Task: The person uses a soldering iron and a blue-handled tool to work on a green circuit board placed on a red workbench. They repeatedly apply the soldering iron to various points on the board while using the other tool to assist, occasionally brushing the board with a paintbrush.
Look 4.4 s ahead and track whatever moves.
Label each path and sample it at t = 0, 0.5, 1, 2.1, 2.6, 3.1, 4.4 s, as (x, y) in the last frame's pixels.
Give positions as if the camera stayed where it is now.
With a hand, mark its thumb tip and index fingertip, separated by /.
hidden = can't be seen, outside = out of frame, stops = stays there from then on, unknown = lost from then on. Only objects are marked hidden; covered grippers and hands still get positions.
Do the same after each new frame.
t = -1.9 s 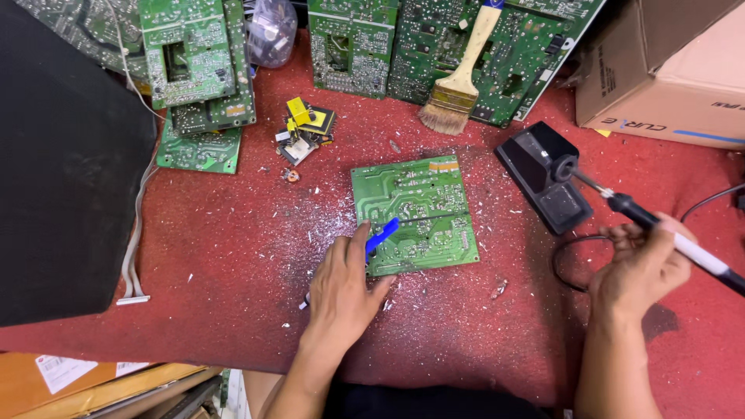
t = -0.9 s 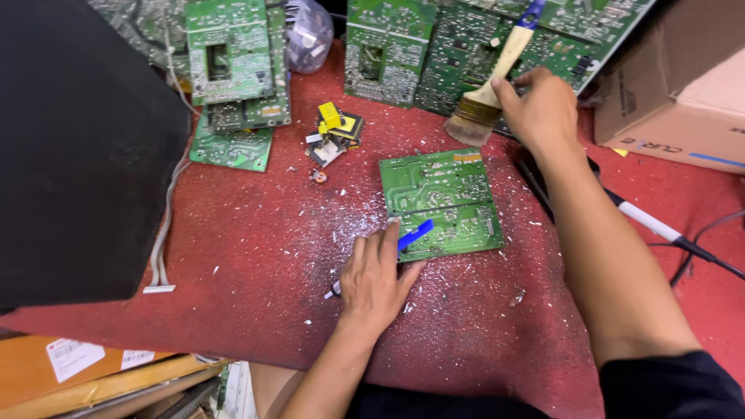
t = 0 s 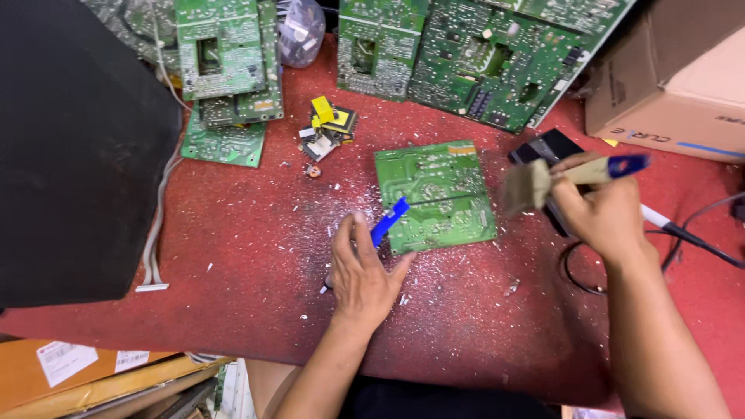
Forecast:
blue-handled desoldering pump: (372, 237) (372, 237) (372, 235) (376, 236) (385, 242) stops
paintbrush with blue-tipped wooden handle: (565, 178) (548, 193) (549, 203) (525, 178) (499, 165) (481, 141) (535, 159)
left hand: (417, 253)/(356, 218) (416, 253)/(355, 215) (412, 253)/(357, 208) (415, 251)/(360, 204) (411, 251)/(376, 206) (410, 250)/(381, 207) (401, 250)/(385, 210)
right hand: (563, 182)/(558, 177) (543, 199)/(534, 190) (540, 212)/(531, 197) (519, 183)/(517, 173) (488, 172)/(489, 160) (473, 147)/(473, 135) (527, 167)/(526, 152)

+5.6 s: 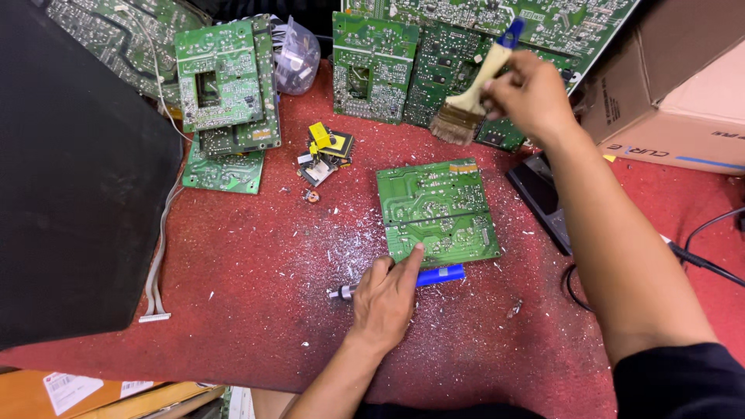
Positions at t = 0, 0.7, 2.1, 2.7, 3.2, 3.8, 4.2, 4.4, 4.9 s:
soldering iron with white and black handle: (670, 244) (670, 244) (512, 221) (505, 217) (495, 219) (477, 221) (477, 219) (472, 224) (479, 225)
blue-handled desoldering pump: (402, 283) (390, 336) (349, 190) (358, 190) (359, 191) (356, 192) (355, 192) (355, 192) (361, 190)
square green circuit board: (438, 214) (436, 262) stops
left hand: (405, 274)/(418, 247) (399, 325)/(416, 297) (320, 177)/(355, 174) (337, 179)/(367, 175) (340, 181)/(368, 175) (338, 182)/(368, 176) (336, 182)/(366, 177) (338, 182)/(368, 177) (343, 182)/(374, 176)
right hand: (487, 87)/(487, 73) (601, 240)/(600, 241) (502, 226)/(501, 217) (495, 228)/(493, 221) (485, 228)/(486, 221) (475, 227)/(472, 219) (476, 229)/(471, 221) (474, 233)/(470, 225) (479, 235)/(474, 227)

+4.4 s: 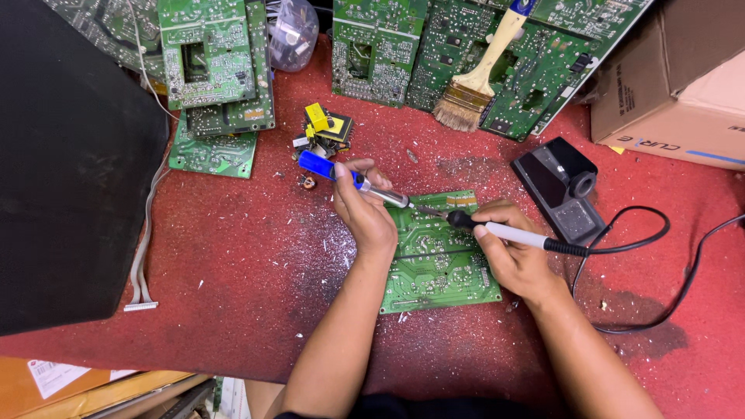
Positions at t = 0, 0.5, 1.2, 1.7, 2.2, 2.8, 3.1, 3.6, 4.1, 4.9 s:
soldering iron with white and black handle: (491, 228) (497, 228) (545, 227) (533, 231) (522, 231) (520, 230) (522, 231) (523, 235) stops
blue-handled desoldering pump: (355, 180) (362, 179) (335, 178) (313, 178) (352, 180) (367, 179) (372, 179) (377, 181) stops
left hand: (337, 169)/(369, 164) (343, 170)/(375, 163) (297, 192)/(354, 168) (307, 163)/(301, 142) (332, 173)/(356, 158) (350, 172)/(374, 158) (357, 174)/(380, 159) (363, 177)/(385, 161) (365, 179)/(388, 163) (368, 180)/(390, 165)
right hand: (479, 227)/(476, 219) (484, 229)/(479, 221) (536, 221)/(533, 212) (523, 226)/(522, 216) (513, 227)/(512, 217) (511, 226)/(507, 219) (514, 226)/(509, 219) (514, 230)/(509, 222) (517, 233)/(514, 225) (508, 232)/(505, 222)

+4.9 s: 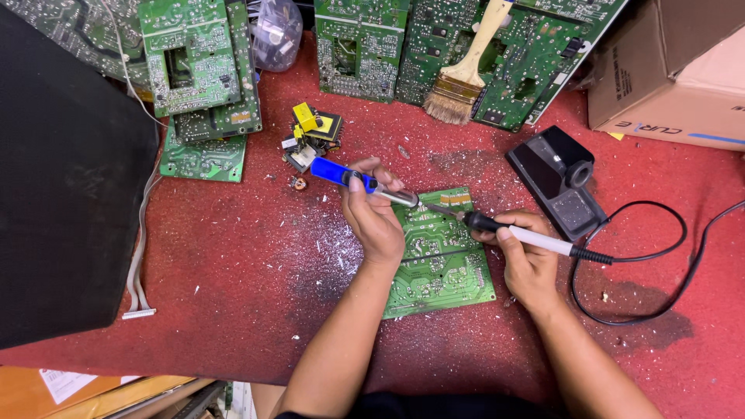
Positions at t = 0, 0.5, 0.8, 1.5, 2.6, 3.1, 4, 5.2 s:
soldering iron with white and black handle: (512, 232) (505, 240) (501, 246) (539, 222) (558, 223) (573, 222) (555, 220) (558, 219)
blue-handled desoldering pump: (365, 184) (364, 184) (364, 184) (373, 182) (296, 181) (319, 183) (414, 167) (420, 175)
left hand: (353, 181)/(376, 164) (351, 182)/(375, 164) (354, 182)/(375, 164) (386, 174)/(387, 153) (287, 167)/(268, 140) (295, 175)/(315, 151) (411, 162)/(432, 148) (418, 171)/(439, 154)
right hand: (501, 228)/(498, 217) (492, 239)/(490, 229) (489, 245)/(487, 233) (535, 218)/(531, 207) (555, 213)/(545, 205) (570, 209)/(561, 209) (551, 211)/(546, 208) (554, 210)/(546, 208)

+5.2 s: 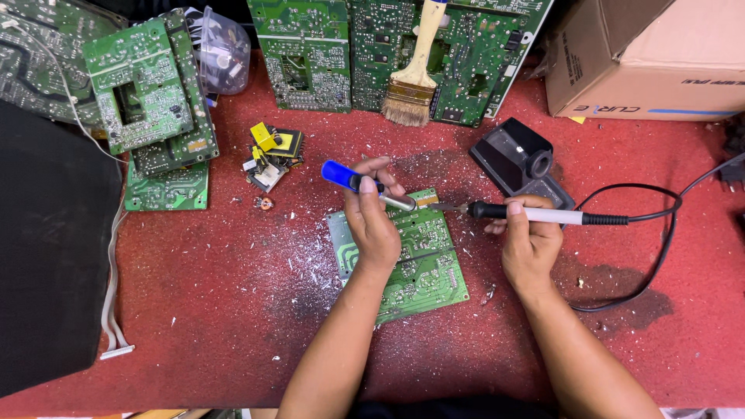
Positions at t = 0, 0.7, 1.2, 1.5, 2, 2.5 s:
soldering iron with white and black handle: (520, 213) (512, 202) (490, 156) (476, 146) (473, 147) (478, 155)
right hand: (515, 204)/(508, 203) (502, 195)/(498, 196) (474, 158)/(474, 162) (458, 151)/(456, 153) (453, 151)/(452, 153) (460, 158)/(456, 158)

